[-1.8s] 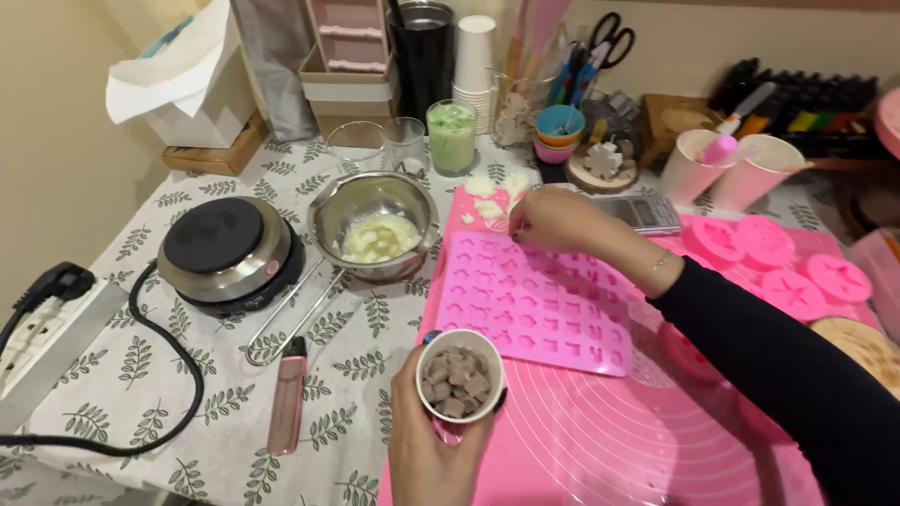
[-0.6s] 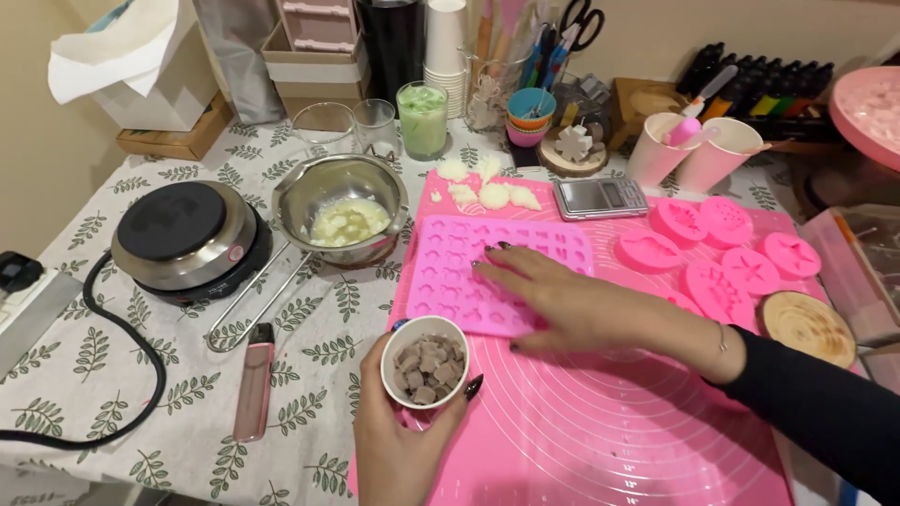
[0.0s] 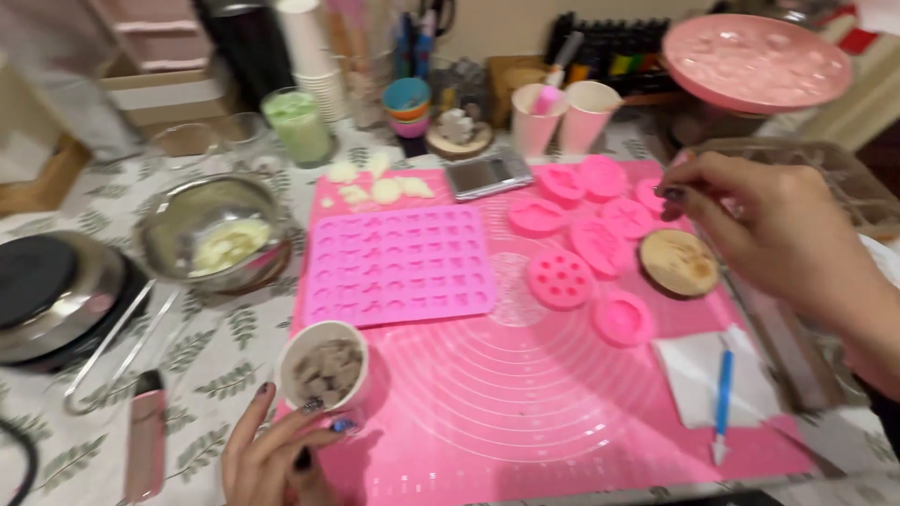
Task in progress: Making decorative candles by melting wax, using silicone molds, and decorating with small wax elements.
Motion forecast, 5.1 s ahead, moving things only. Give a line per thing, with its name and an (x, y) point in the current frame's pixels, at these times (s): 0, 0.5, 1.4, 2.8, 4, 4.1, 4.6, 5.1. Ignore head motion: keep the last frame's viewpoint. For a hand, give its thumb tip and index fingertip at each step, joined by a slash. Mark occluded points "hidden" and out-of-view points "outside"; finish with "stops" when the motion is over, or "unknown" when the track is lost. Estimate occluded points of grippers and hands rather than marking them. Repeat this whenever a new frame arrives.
translucent white rounded mold: hidden (891, 275) (842, 259) (658, 134) (659, 115) stops
paper cup with wooden sticks: (586, 115) (586, 115) (586, 115) (586, 115) (586, 100) (582, 99) (641, 20) (530, 34)
left hand: (312, 439)/(329, 430) (554, 350)/(561, 304) (638, 285)/(632, 205) (594, 265)/(567, 194) (590, 269)/(558, 197) stops
right hand: (680, 197)/(667, 180) (785, 292)/(761, 278) (849, 292)/(864, 269) (568, 117)/(622, 107) (579, 108)/(588, 104) (588, 114)/(594, 115) (632, 48)/(634, 48) (539, 36)/(537, 26)

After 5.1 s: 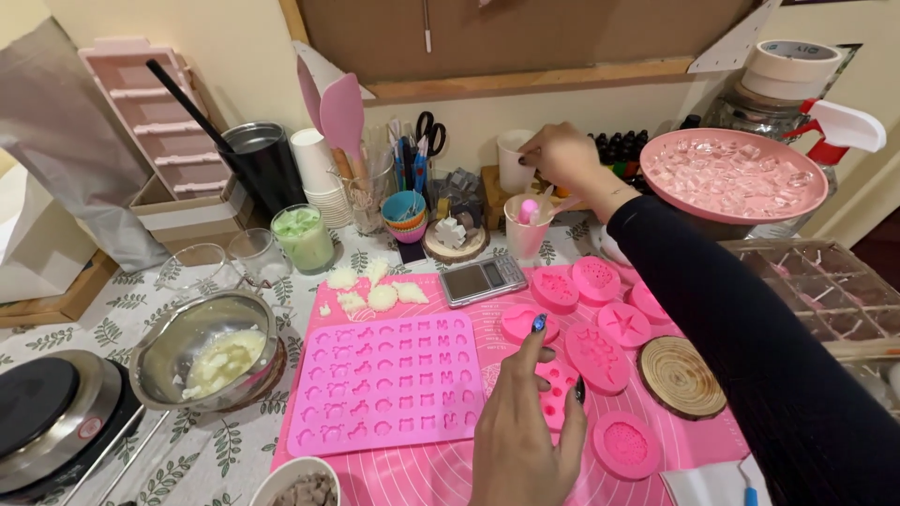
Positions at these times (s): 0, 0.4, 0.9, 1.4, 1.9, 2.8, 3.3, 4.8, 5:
white cylindrical mold: outside outside outside outside outside (553, 233) stops
paper cup with pipette and pink tool: (526, 226) (516, 222) (506, 219) stops
blue sculpting tool: (750, 493) (750, 493) (750, 493) (750, 493) (750, 493) (750, 493) (750, 493) outside outside
left hand: (575, 397)/(535, 326) (575, 395)/(535, 321) (580, 395)/(538, 324) (569, 397)/(521, 324) (564, 400)/(525, 325) (542, 373)/(498, 310) (543, 375)/(520, 340) outside/(683, 477) outside/(673, 475)
right hand: (525, 159)/(523, 150) (548, 233)/(542, 220) (523, 222)/(524, 216) (649, 232)/(658, 210) outside (565, 250)/(568, 246) (601, 253)/(595, 235) outside/(693, 481) outside/(728, 479)

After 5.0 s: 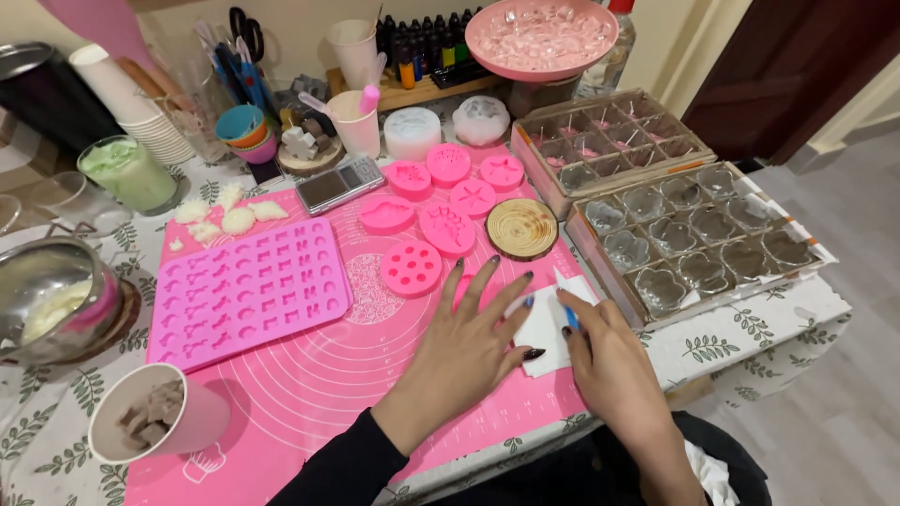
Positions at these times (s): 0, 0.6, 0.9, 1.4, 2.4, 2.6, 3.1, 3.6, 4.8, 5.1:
blue sculpting tool: (571, 318) (551, 273) (528, 249) (348, 27) (284, 2) (250, 31) (228, 50) hidden hidden hidden
left hand: (526, 353)/(520, 301) (439, 317)/(439, 268) (427, 301)/(397, 243) (387, 268)/(331, 215) (383, 264)/(332, 208) (389, 258)/(339, 207) (382, 242)/(372, 236) (401, 258)/(395, 256) unknown
right hand: (574, 332)/(562, 293) (565, 298)/(557, 263) (549, 271)/(531, 243) (382, 14)/(357, 6) outside outside (239, 16)/(230, 9) (307, 164)/(292, 152) (117, 231)/(108, 213) (86, 288)/(32, 275)

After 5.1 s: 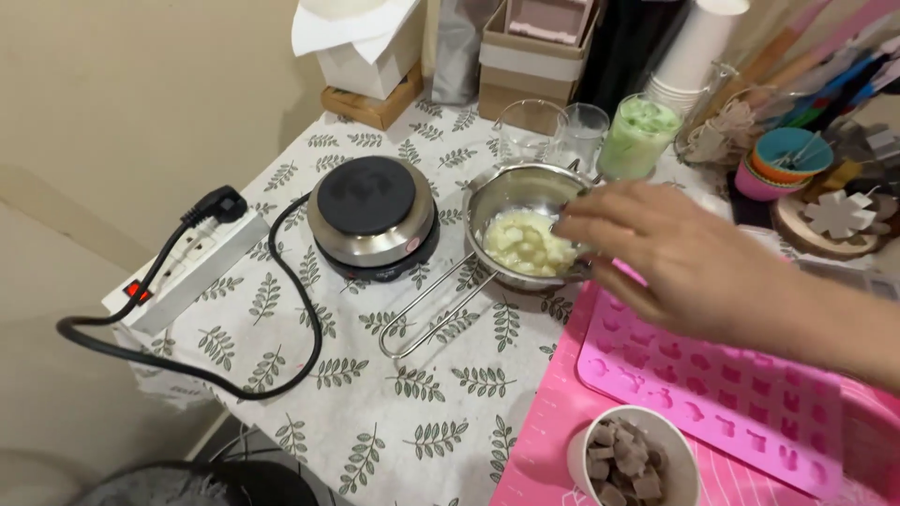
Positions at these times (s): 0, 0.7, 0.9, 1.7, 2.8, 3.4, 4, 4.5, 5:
steel melting pot with long handle: (532, 225) (532, 225) (532, 225) (545, 224) (349, 133) stops
right hand: (591, 271)/(560, 228) (571, 234)/(526, 192) (558, 187)/(526, 132) (695, 317)/(674, 284) (365, 323)/(403, 300) (363, 323)/(414, 300) (444, 322)/(455, 309) (457, 317)/(463, 313) (357, 111)/(350, 87)

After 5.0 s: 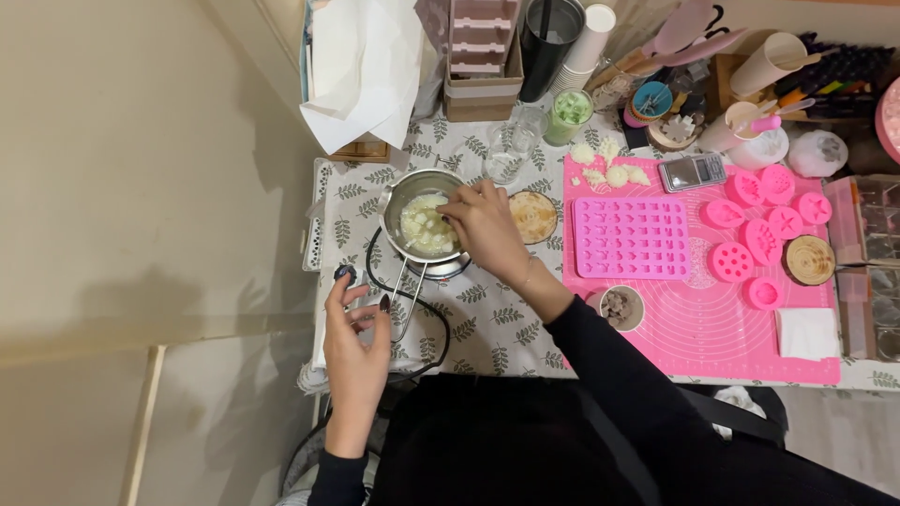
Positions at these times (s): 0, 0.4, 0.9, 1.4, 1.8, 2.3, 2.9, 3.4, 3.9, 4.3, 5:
paper cup of brown wax chunks: (620, 308) (620, 308) (620, 308) (620, 308) (620, 308) (620, 308) (615, 311) (610, 314) (747, 282) (749, 257) (739, 188)
small silver digital scale: (692, 173) (692, 173) (692, 173) (692, 173) (692, 173) (692, 173) (692, 173) (692, 173) (692, 173) (694, 164) (687, 153)
left hand: (381, 313)/(345, 275) (408, 305)/(366, 262) (408, 294)/(358, 249) (403, 286)/(374, 251) (420, 306)/(375, 265) (410, 274)/(451, 251) (578, 294)/(577, 222) (595, 251)/(579, 212) (668, 228)/(664, 179) (670, 182)/(677, 143) (683, 178)/(666, 138)
right hand: (452, 217)/(443, 206) (514, 219)/(513, 211) (493, 228)/(494, 225) (441, 221)/(442, 218) (452, 220)/(450, 207) (447, 297)/(437, 258) (563, 320)/(611, 269) (605, 330)/(619, 288) (726, 287)/(763, 254) (730, 265)/(767, 232) (718, 194)/(755, 166)

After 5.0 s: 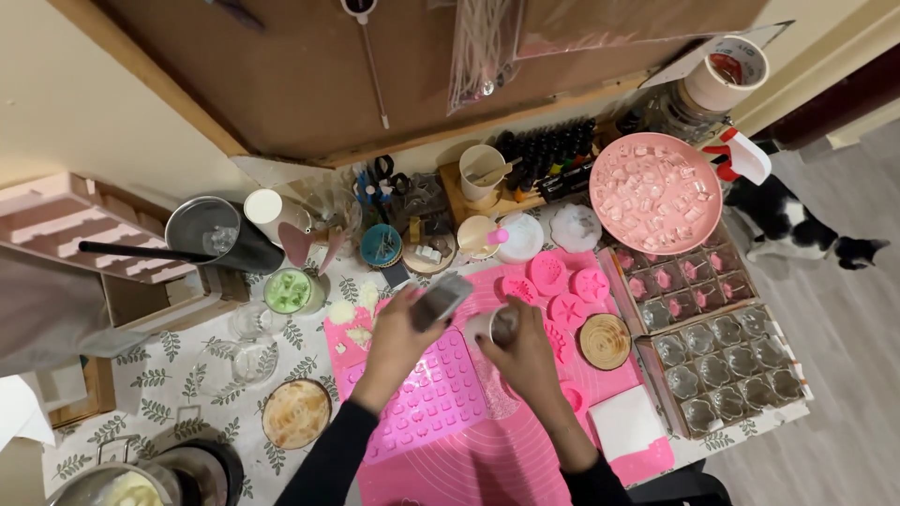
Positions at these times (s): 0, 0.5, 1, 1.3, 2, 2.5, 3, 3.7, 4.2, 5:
paper cup of brown wax chunks: (498, 326) (470, 290) (483, 282) stops
small silver digital scale: (440, 301) (395, 324) (403, 333) (426, 364) (401, 362) (428, 332) (424, 363) (576, 270) (563, 278) (444, 178)
left hand: (446, 327)/(421, 284) (377, 356)/(374, 345) (401, 356)/(376, 329) (426, 400)/(393, 331) (408, 394)/(387, 336) (414, 359)/(377, 291) (368, 346)/(396, 318) (475, 171)/(459, 161) (480, 172)/(477, 187) (434, 185)/(423, 174)
right hand: (480, 339)/(507, 296) (453, 304)/(487, 263) (484, 321)/(511, 271) (486, 320)/(457, 327) (490, 326)/(481, 322) (480, 326)/(463, 305) (450, 382)/(452, 349) (607, 285)/(569, 295) (598, 290)/(565, 286) (528, 259)/(522, 233)

